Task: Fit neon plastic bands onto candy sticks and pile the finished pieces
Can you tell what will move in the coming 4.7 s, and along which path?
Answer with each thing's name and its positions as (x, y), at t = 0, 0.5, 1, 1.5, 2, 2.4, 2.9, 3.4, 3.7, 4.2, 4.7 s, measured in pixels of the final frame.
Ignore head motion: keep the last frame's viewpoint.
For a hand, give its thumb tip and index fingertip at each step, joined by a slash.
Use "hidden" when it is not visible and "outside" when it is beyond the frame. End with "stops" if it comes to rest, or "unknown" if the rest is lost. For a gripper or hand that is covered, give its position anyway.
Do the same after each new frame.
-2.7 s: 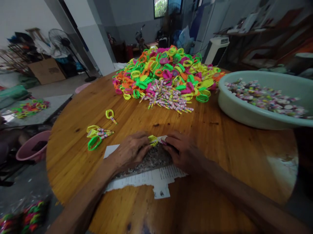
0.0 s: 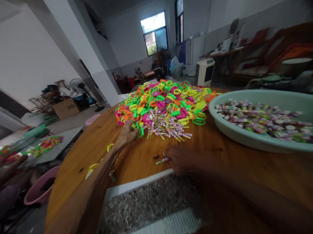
green plastic band: (138, 129) (148, 159) (148, 160) (148, 181) (148, 183) (147, 179) (148, 178) (127, 167) (117, 162) stops
wrapped candy stick: (163, 161) (160, 171) (155, 158) (156, 183) (157, 185) (159, 184) (159, 184) (117, 176) (122, 172) stops
green plastic band: hidden hidden hidden hidden hidden hidden hidden hidden (134, 126) (134, 127) (144, 170)
wrapped candy stick: hidden (159, 156) (159, 156) (159, 156) (159, 156) (159, 156) (159, 156) (156, 156) (155, 155) (155, 153) (156, 167)
left hand: (139, 130)/(139, 124) (143, 160)/(143, 159) (145, 160)/(149, 160) (141, 183)/(150, 182) (143, 182)/(149, 184) (154, 178)/(148, 184) (154, 179)/(150, 184) (116, 153)/(113, 153) (131, 127)/(132, 122) (131, 128)/(132, 128) (138, 172)/(141, 173)
right hand: (173, 162)/(170, 161) (163, 165)/(167, 166) (161, 163)/(159, 161) (162, 192)/(162, 194) (162, 196)/(161, 197) (165, 196)/(163, 197) (169, 204)/(163, 199) (162, 159)/(158, 159) (164, 160)/(157, 157) (162, 162)/(157, 161) (164, 172)/(162, 175)

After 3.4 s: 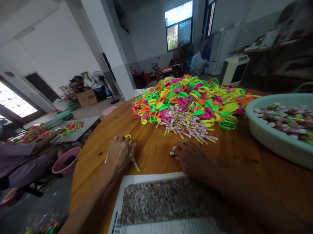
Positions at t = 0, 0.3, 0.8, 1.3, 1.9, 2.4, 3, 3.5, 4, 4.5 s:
green plastic band: (144, 159) (134, 152) stops
green plastic band: hidden (152, 120) (151, 121) (162, 165) (166, 176) (167, 175) (169, 176) (172, 175) (168, 177) (166, 173)
wrapped candy stick: (174, 153) (173, 152) (173, 150) (176, 165) (178, 180) (177, 180) (180, 183) (181, 182) (177, 182) (178, 182)
left hand: (135, 143)/(131, 142) (149, 120)/(150, 116) (149, 122)/(149, 121) (157, 165)/(159, 167) (157, 174)/(160, 178) (161, 175)/(164, 178) (178, 173)/(172, 180) (177, 174)/(173, 181) (169, 165)/(163, 180) (175, 171)/(169, 180)
right hand: (181, 157)/(176, 156) (181, 159)/(174, 155) (179, 160)/(174, 158) (185, 171)/(181, 174) (183, 190)/(182, 191) (192, 197)/(184, 194) (194, 198)/(185, 196) (190, 189)/(184, 195) (193, 200)/(189, 200) (188, 194)/(184, 193)

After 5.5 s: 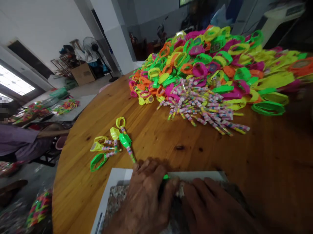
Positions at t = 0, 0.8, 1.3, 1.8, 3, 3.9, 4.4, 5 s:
green plastic band: (166, 177) (164, 184) (168, 188) (162, 187) (98, 140) stops
wrapped candy stick: (180, 190) (192, 215) (188, 219) (183, 215) hidden (113, 137) stops
pink plastic band: hidden hidden hidden hidden hidden (166, 131) (161, 137) (164, 173)
wrapped candy stick: hidden hidden hidden hidden hidden (171, 141) (179, 144) (179, 187)
left hand: (174, 178)/(169, 186) (164, 194)/(168, 189) (161, 191)/(170, 184) (162, 192)/(166, 186) (126, 142)/(126, 130) (163, 138)/(169, 131) (159, 145)/(162, 141) (160, 204)/(176, 193)
right hand: (188, 198)/(179, 196) (178, 199)/(187, 190) (174, 197)/(182, 185) (170, 188)/(191, 186) (168, 102)/(167, 100) (169, 135)/(170, 135) (184, 148)/(183, 150) (183, 198)/(187, 205)

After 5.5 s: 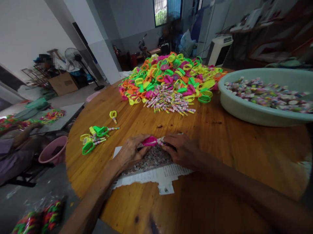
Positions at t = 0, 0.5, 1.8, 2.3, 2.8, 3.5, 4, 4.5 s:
pink plastic band: (150, 141) (149, 143) (103, 132) (107, 137) (111, 141) stops
wrapped candy stick: (160, 142) (158, 145) (115, 129) hidden hidden (114, 133) stops
yellow plastic band: hidden hidden (131, 98) (131, 98) (130, 106) (148, 138) (149, 142) (150, 142)
wrapped candy stick: hidden hidden hidden hidden (164, 121) (163, 146) (159, 145) (160, 145)
left hand: (149, 146)/(152, 137) (150, 148)/(154, 140) (111, 133)/(110, 129) (131, 100)/(130, 104) (133, 108)/(132, 106) (150, 138)/(151, 137) (150, 140)/(153, 141) (149, 140)/(153, 141)
right hand: (164, 146)/(166, 149) (164, 149)/(165, 152) (165, 115)/(168, 116) unknown

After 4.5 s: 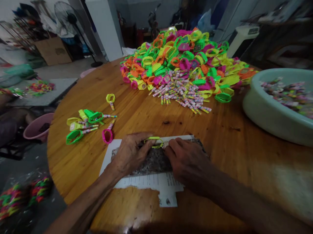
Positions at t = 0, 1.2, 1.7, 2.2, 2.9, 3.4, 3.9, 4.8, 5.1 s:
yellow plastic band: (156, 142) hidden (111, 109) stops
wrapped candy stick: (166, 146) (121, 115) stops
pink plastic band: hidden hidden (138, 98) (152, 140) (152, 141) (153, 140) (154, 140) stops
wrapped candy stick: hidden hidden (171, 107) (168, 145) (166, 144) (166, 144) (164, 143) (165, 142) hidden
right hand: (173, 156)/(169, 157) (169, 103)/(167, 103) (177, 112)/(175, 114) (173, 150)/(173, 151) (173, 152)/(170, 155) (174, 156)/(170, 157) (174, 157)/(169, 157) (166, 149)/(166, 154) (165, 146)/(168, 150)

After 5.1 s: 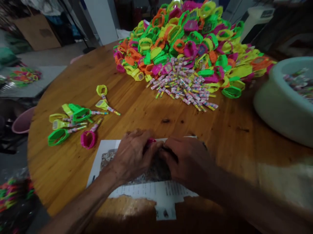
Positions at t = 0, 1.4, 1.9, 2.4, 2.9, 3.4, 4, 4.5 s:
pink plastic band: (151, 141) (154, 148) (144, 148) (145, 144) (150, 144) (151, 147) (114, 133) (90, 117)
wrapped candy stick: hidden (165, 162) (165, 156) (166, 149) (167, 148) (169, 148) (133, 138) (106, 120)
left hand: (160, 142)/(151, 149) (147, 153)/(152, 153) (146, 154)/(149, 148) (152, 151)/(154, 142) (156, 151)/(160, 136) (161, 152)/(165, 147) (121, 135)/(129, 127) (94, 122)/(97, 109)
right hand: (164, 151)/(167, 156) (160, 154)/(177, 153) (164, 147)/(187, 159) (176, 160)/(176, 160) (174, 156)/(177, 158) (175, 155)/(177, 160) (152, 155)/(155, 154) (151, 88)/(148, 76)

